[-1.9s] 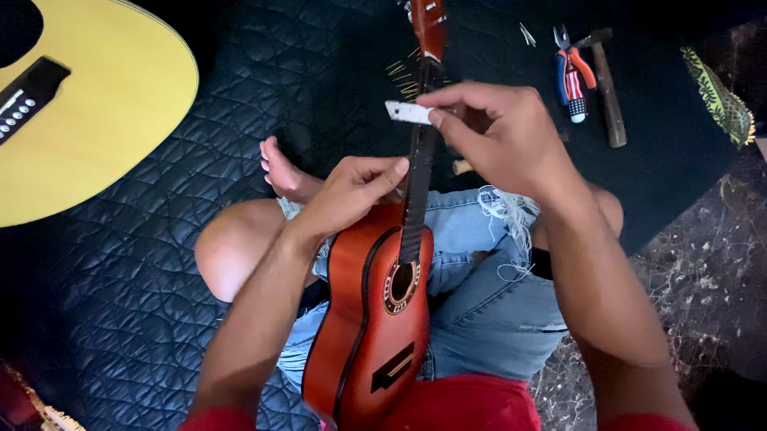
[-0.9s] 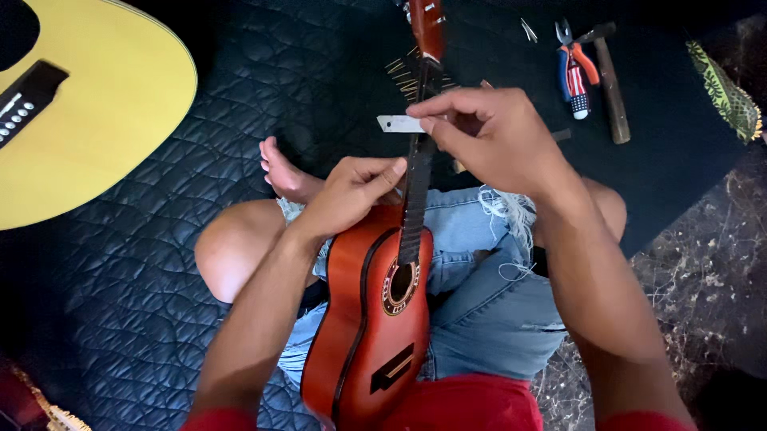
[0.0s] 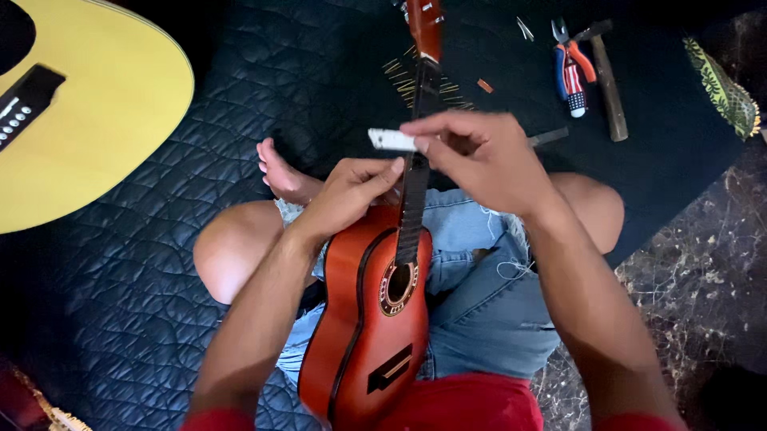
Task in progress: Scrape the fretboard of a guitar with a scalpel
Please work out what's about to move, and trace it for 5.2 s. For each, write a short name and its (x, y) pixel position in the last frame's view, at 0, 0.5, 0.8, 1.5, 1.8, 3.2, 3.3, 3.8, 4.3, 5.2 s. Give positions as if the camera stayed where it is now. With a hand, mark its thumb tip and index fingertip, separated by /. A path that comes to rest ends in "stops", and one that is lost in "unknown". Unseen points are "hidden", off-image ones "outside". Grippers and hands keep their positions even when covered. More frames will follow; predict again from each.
flat metal scalpel blade: (399, 141) (400, 161) (398, 153) (410, 127) (407, 139) (402, 159) (401, 161) (403, 157) (402, 161) (401, 164)
left hand: (402, 165)/(420, 183) (401, 170)/(412, 180) (402, 170)/(414, 181) (407, 163)/(421, 193) (407, 165)/(419, 182) (398, 174)/(416, 178) (398, 175)/(412, 182) (402, 180)/(414, 182) (410, 182)/(420, 181) (402, 182)/(410, 189)
right hand: (418, 143)/(401, 131) (419, 162)/(400, 149) (420, 156)/(402, 144) (431, 142)/(421, 115) (426, 156)/(416, 129) (425, 170)/(410, 147) (424, 172)/(409, 149) (425, 167)/(408, 146) (424, 167)/(406, 151) (423, 163)/(405, 151)

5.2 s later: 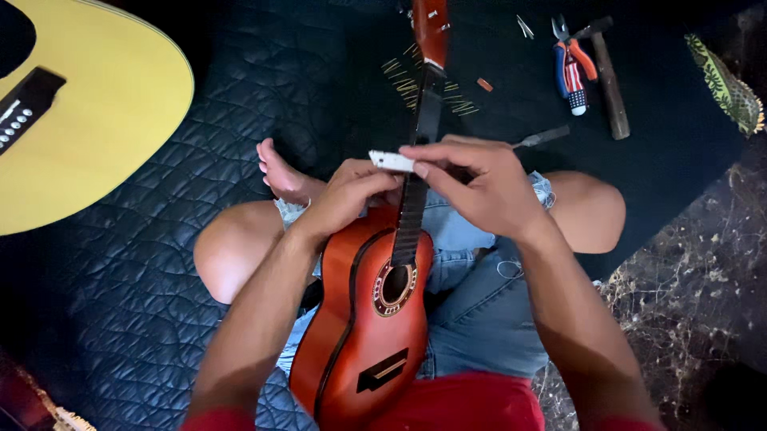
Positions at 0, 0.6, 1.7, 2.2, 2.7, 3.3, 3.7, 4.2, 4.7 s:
flat metal scalpel blade: (398, 163) (401, 159) (429, 175) (403, 191) (402, 191) (402, 188) (405, 182) stops
left hand: (400, 181)/(408, 188) (400, 179)/(412, 180) (396, 174)/(414, 178) (382, 165)/(409, 175) (394, 160)/(411, 182) (391, 162)/(409, 182) (394, 163)/(408, 182) (383, 165)/(399, 179) (389, 163)/(390, 196)
right hand: (420, 162)/(401, 150) (422, 163)/(402, 145) (444, 185)/(448, 169) (422, 204)/(417, 195) (423, 203)/(414, 196) (426, 197)/(417, 191) (430, 192)/(420, 187) (426, 190)/(417, 183) (432, 195)/(420, 190)

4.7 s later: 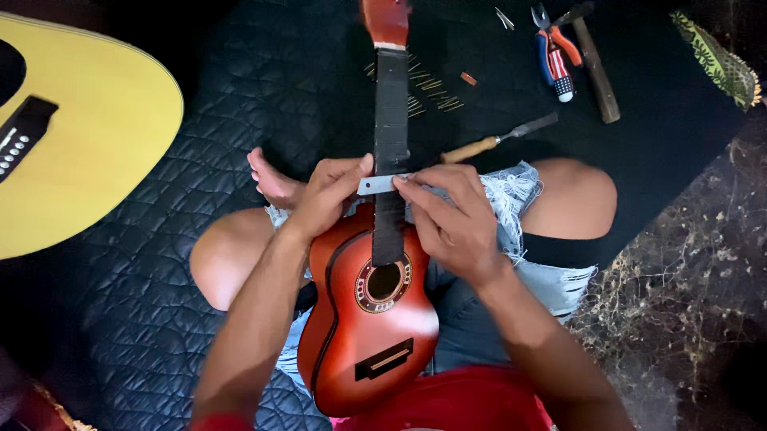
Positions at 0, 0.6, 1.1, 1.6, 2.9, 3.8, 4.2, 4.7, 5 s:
flat metal scalpel blade: (386, 183) (386, 178) (384, 181) (383, 179) (384, 178) (388, 160) stops
left hand: (371, 163)/(374, 196) (368, 165)/(380, 188) (367, 167)/(380, 189) (368, 164)/(382, 186) (367, 168)/(376, 185) (369, 169)/(373, 191) (375, 171)/(369, 197) (368, 175)/(358, 198) (368, 171)/(365, 194)
right hand: (411, 191)/(397, 186) (413, 185)/(396, 178) (408, 188)/(394, 181) (410, 185)/(395, 179) (410, 185)/(394, 180) (419, 163)/(396, 156) (419, 166)/(394, 160) (417, 166)/(391, 165) (417, 162)/(392, 156)

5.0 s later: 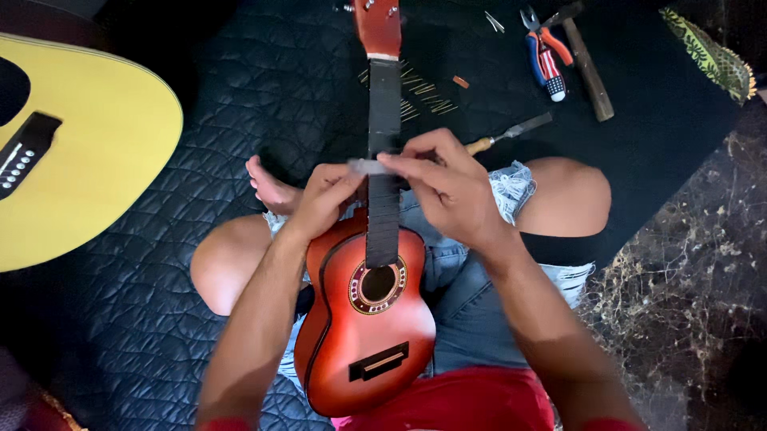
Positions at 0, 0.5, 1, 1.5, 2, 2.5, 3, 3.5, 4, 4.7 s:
small red guitar: (379, 263) (377, 262) (379, 260) (406, 233) (412, 229) (411, 232) (406, 239) stops
flat metal scalpel blade: (376, 166) (374, 168) (389, 152) (410, 115) (404, 132) (395, 140) stops
left hand: (362, 176)/(360, 199) (363, 177)/(355, 201) (381, 173)/(393, 190) (408, 158)/(420, 165) (422, 155)/(427, 171) (419, 154)/(412, 178) (390, 153)/(390, 182) (399, 144)/(400, 180) (397, 152)/(396, 184) (405, 154)/(398, 184)
right hand: (406, 165)/(380, 160) (402, 166)/(378, 163) (413, 157)/(404, 133) (433, 121)/(420, 105) (424, 142)/(413, 123) (419, 139)/(405, 127) (421, 142)/(407, 132) (421, 145)/(406, 136) stops

